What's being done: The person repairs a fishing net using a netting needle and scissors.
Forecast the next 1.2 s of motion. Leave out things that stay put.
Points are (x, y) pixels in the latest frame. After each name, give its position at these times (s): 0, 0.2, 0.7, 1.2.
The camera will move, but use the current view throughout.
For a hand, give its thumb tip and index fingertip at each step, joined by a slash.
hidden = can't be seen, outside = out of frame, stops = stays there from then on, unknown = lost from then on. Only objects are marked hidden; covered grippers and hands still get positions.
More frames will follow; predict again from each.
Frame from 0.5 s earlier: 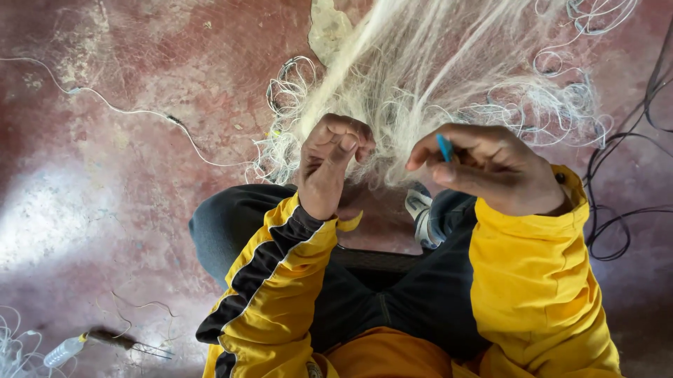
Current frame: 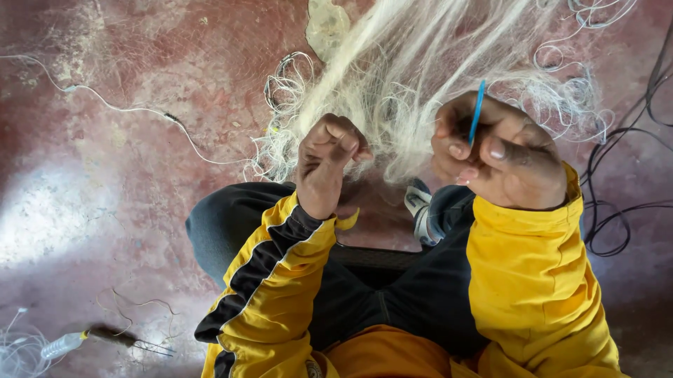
blue netting needle: (474, 124) (489, 114) (503, 109) (487, 167)
white fishing net: (397, 89) (398, 90) (390, 91) (386, 111)
left hand: (350, 136)/(356, 150) (358, 143)/(352, 153) (359, 143)/(355, 155) (336, 153)/(329, 143)
right hand: (489, 151)/(444, 129) (494, 130)/(462, 127) (497, 117)/(485, 123) (471, 192)/(449, 175)

